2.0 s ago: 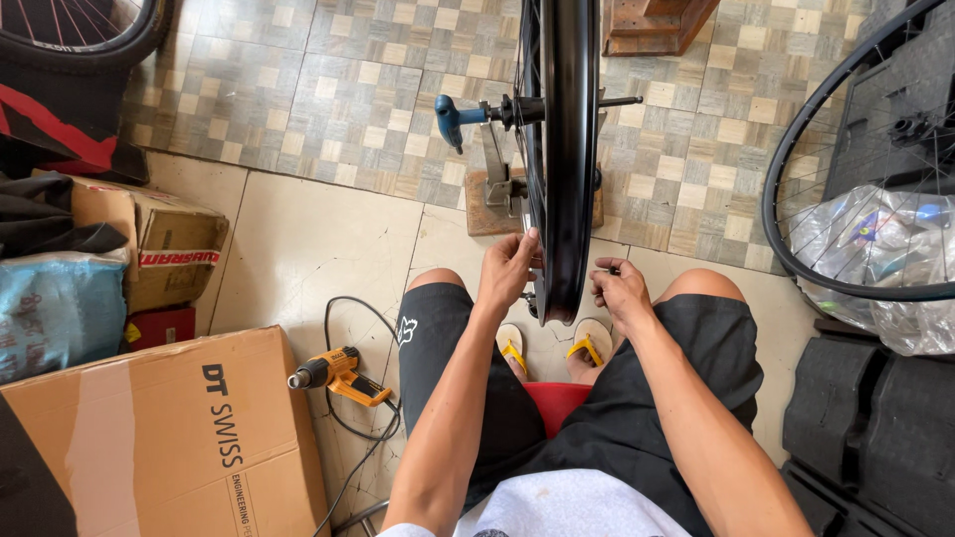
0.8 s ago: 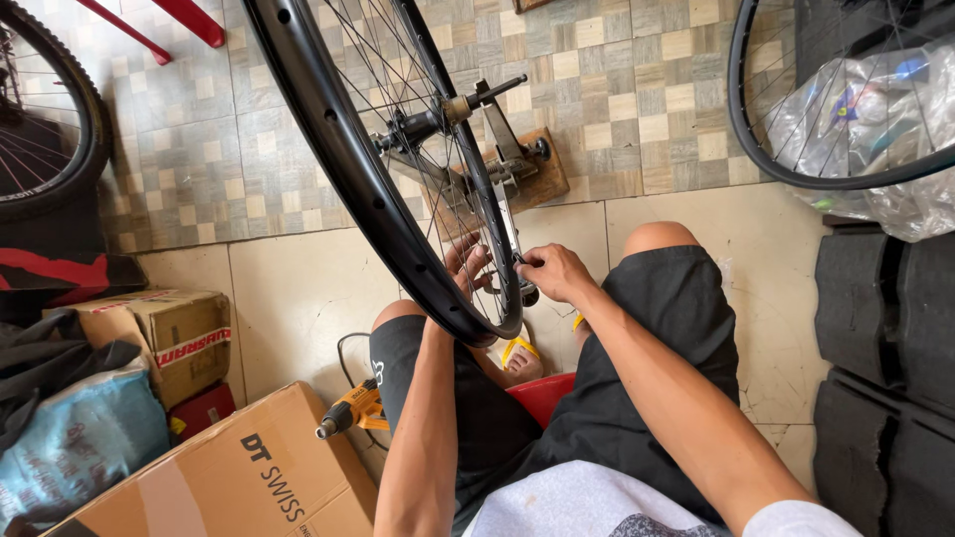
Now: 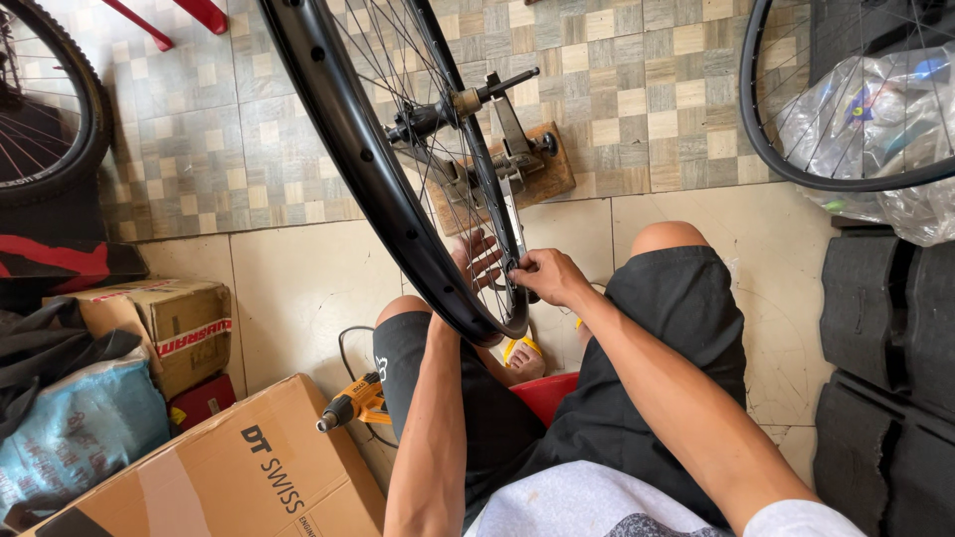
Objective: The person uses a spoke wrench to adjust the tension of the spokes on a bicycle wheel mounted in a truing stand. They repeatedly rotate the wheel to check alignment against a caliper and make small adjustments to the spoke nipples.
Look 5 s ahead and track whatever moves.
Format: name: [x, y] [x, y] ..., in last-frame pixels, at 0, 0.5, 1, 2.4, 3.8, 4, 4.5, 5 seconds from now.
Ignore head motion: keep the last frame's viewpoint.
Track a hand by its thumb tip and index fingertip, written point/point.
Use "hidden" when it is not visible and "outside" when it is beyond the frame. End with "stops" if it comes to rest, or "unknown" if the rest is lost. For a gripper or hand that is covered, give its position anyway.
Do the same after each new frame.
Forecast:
black spoked bicycle wheel: [422, 122] [424, 126] [425, 125] [460, 117] [459, 124] [464, 124] [433, 130] [430, 130]
small ring-shaped spoke wrench: [521, 268] [502, 276] [499, 276] [566, 241] [550, 259] [550, 264] [523, 274] [504, 281]
left hand: [458, 236]/[479, 232] [473, 239]/[484, 238] [471, 238]/[483, 240] [483, 246]/[479, 231] [486, 257]/[493, 245] [490, 258]/[492, 246] [490, 259]/[495, 258] [488, 258]/[492, 259]
right hand: [512, 275]/[521, 274] [504, 276]/[501, 278] [494, 287]/[518, 282] [546, 243]/[551, 229] [536, 258]/[539, 256] [535, 268]/[536, 265] [515, 279]/[522, 275] [509, 277]/[501, 287]

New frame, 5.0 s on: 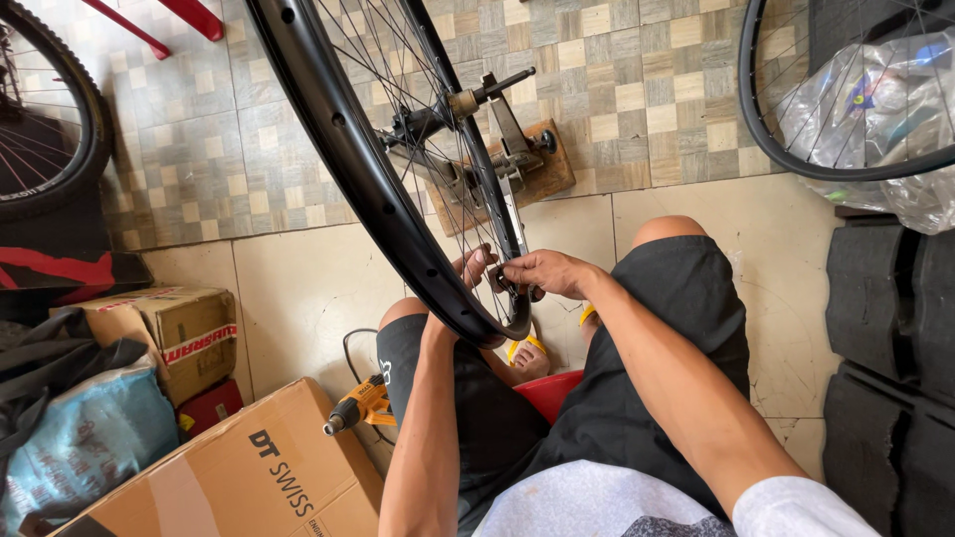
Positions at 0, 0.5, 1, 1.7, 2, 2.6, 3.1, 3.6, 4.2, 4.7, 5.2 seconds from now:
black spoked bicycle wheel: [419, 125] [419, 128] [420, 128] [421, 124] [423, 126] [422, 125] [426, 120] [447, 113] [454, 108] [442, 112] [415, 170]
small ring-shaped spoke wrench: [500, 276] [501, 272] [499, 269] [503, 270] [504, 271] [512, 270] [510, 261] [551, 230] [556, 238] [550, 245] [559, 248]
left hand: [482, 253]/[487, 255] [482, 254]/[486, 252] [482, 253]/[482, 246] [491, 260]/[491, 261] [495, 261]/[492, 263] [506, 265]/[490, 285] [483, 262]/[483, 270] [482, 244]/[477, 228] [488, 244]/[481, 231] [481, 252]/[480, 240] [399, 265]/[436, 256]
right hand: [505, 272]/[497, 283] [492, 285]/[517, 274] [503, 274]/[506, 271] [515, 274]/[498, 269] [514, 274]/[499, 267] [511, 284]/[504, 265] [510, 265]/[507, 260] [544, 235]/[548, 235] [549, 247]/[554, 242] [549, 249]/[557, 245] [556, 256]/[564, 249]

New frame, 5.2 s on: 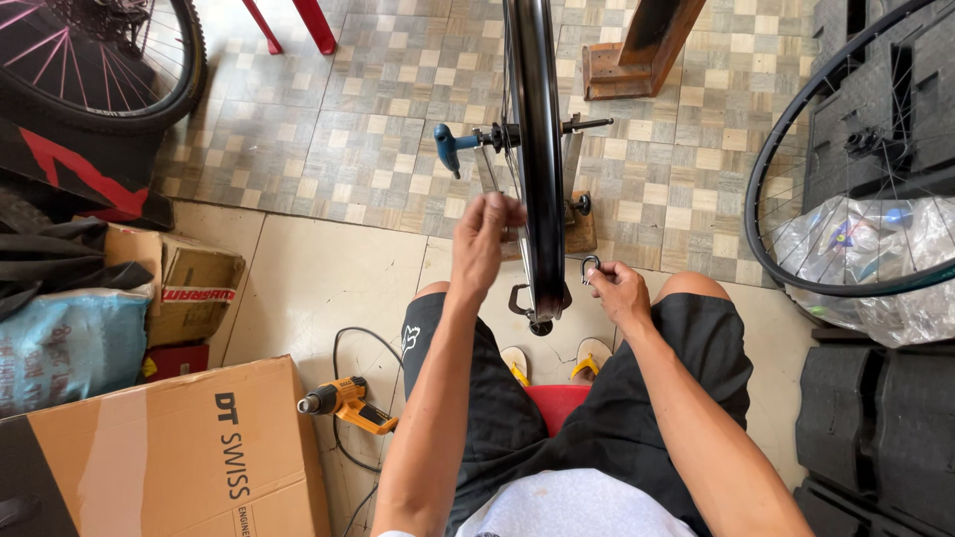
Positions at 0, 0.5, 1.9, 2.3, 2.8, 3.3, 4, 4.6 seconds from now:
black spoked bicycle wheel: [531, 134] [535, 130] [537, 133] [529, 140] [511, 98] [503, 68] [494, 71] [446, 93]
small ring-shaped spoke wrench: [591, 268] [591, 277] [591, 282] [593, 278] [593, 276] [572, 285] [583, 274] [522, 293]
left hand: [495, 199]/[516, 212] [482, 254]/[499, 262] [500, 291]/[510, 300] [592, 224]/[503, 165] [561, 194]/[523, 173] [554, 226]/[522, 196] [532, 252]/[505, 226] [528, 323]/[505, 316]
right hand: [588, 272]/[593, 273] [591, 279]/[595, 282] [588, 284]/[592, 286] [591, 282]/[594, 282] [594, 284]/[593, 282] [572, 291]/[572, 294] [595, 252]/[584, 257] [516, 287]/[516, 289]

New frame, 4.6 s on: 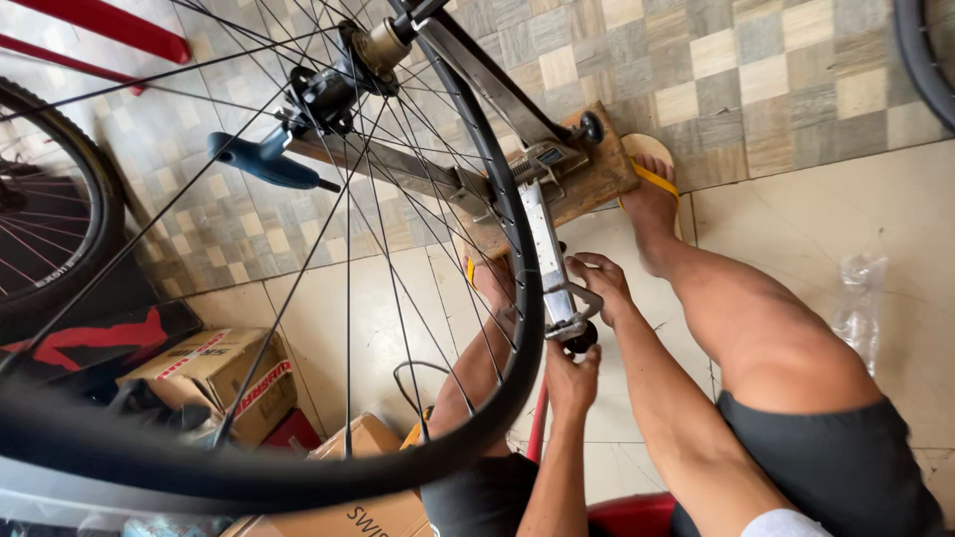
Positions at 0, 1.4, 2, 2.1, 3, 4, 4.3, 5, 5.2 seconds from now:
black spoked bicycle wheel: [331, 92] [331, 92] [331, 92] [331, 92] [331, 92] [363, 55] [328, 32] [335, 45] [332, 49]
small ring-shaped spoke wrench: [583, 265] hidden hidden hidden hidden [620, 160] [629, 227] [629, 256] [627, 256]
left hand: [597, 347]/[566, 334] [606, 351]/[573, 333] [596, 371]/[550, 334] [597, 372]/[549, 330] [602, 370]/[562, 331] [478, 298]/[472, 266] [441, 288]/[455, 264] [387, 306]/[426, 281] [188, 367]/[295, 288]
right hand: [572, 263]/[575, 259] [571, 247]/[544, 259] [566, 246]/[550, 254] [564, 246]/[547, 254] [554, 265]/[548, 269] [608, 175]/[625, 155] [611, 243]/[625, 211] [603, 272]/[612, 248] [603, 272]/[613, 248]

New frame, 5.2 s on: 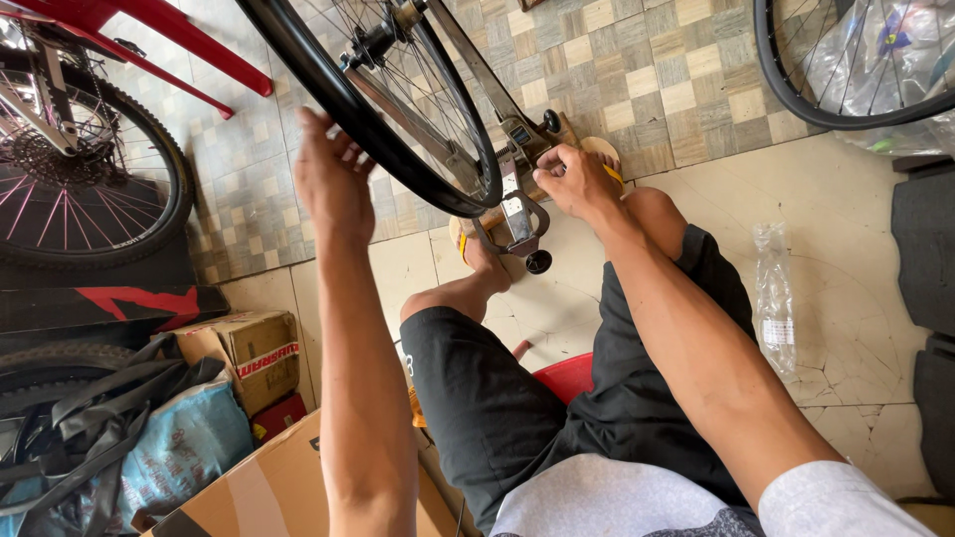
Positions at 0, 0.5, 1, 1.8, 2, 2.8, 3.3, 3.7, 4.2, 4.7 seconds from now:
black spoked bicycle wheel: [376, 42] [379, 52] [397, 68] [391, 80] [394, 74] [376, 58] [376, 54] stops
small ring-shaped spoke wrench: [552, 169] [550, 172] [575, 221] [543, 225] [547, 225] [498, 145] [545, 184] [540, 184] [535, 183] [533, 186]
left hand: [303, 116]/[351, 113] [335, 193]/[362, 181] [431, 225]/[439, 221] [444, 211]/[459, 214] [445, 207]/[461, 213] [429, 222]/[442, 218] [424, 203]/[447, 199] [429, 198]/[455, 201] [273, 125]/[330, 131] [370, 184]/[407, 186]
right hand: [537, 177]/[544, 168] [539, 178]/[547, 170] [565, 223]/[575, 220] [546, 213]/[541, 218] [541, 225]/[547, 219] [499, 154]/[499, 140] [531, 197]/[538, 178] [527, 196]/[533, 178] stops

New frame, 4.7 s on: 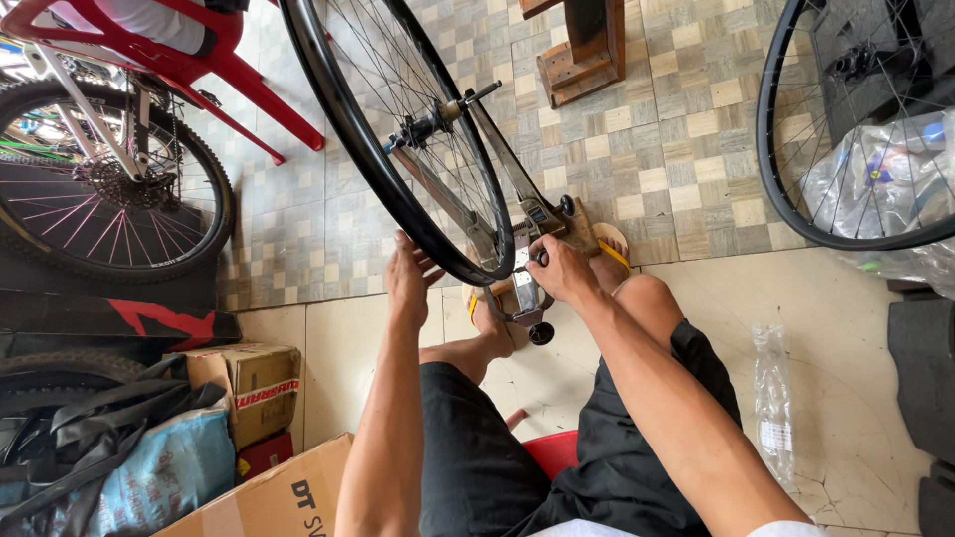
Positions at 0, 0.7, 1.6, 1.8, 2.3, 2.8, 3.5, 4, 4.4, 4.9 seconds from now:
black spoked bicycle wheel: [418, 128] [421, 130] [419, 128] [420, 132] [421, 130] [430, 136] [436, 144] [434, 143] [426, 135] [425, 135]
small ring-shaped spoke wrench: [539, 257] [539, 257] [540, 259] [539, 260] [537, 253] [535, 242] [526, 235] stops
left hand: [398, 235]/[429, 241] [436, 242]/[452, 240] [450, 248]/[453, 248] [446, 244]/[448, 238] [458, 242]/[467, 247] [484, 257]/[485, 260] [497, 251]/[497, 258] [491, 249]/[495, 259] [469, 248]/[473, 257] [466, 248]/[470, 259]
right hand: [528, 264]/[536, 253] [529, 266]/[536, 253] [527, 265]/[536, 253] [527, 267]/[536, 254] [524, 260]/[534, 248] [534, 245]/[531, 232] [527, 238]/[529, 228] stops

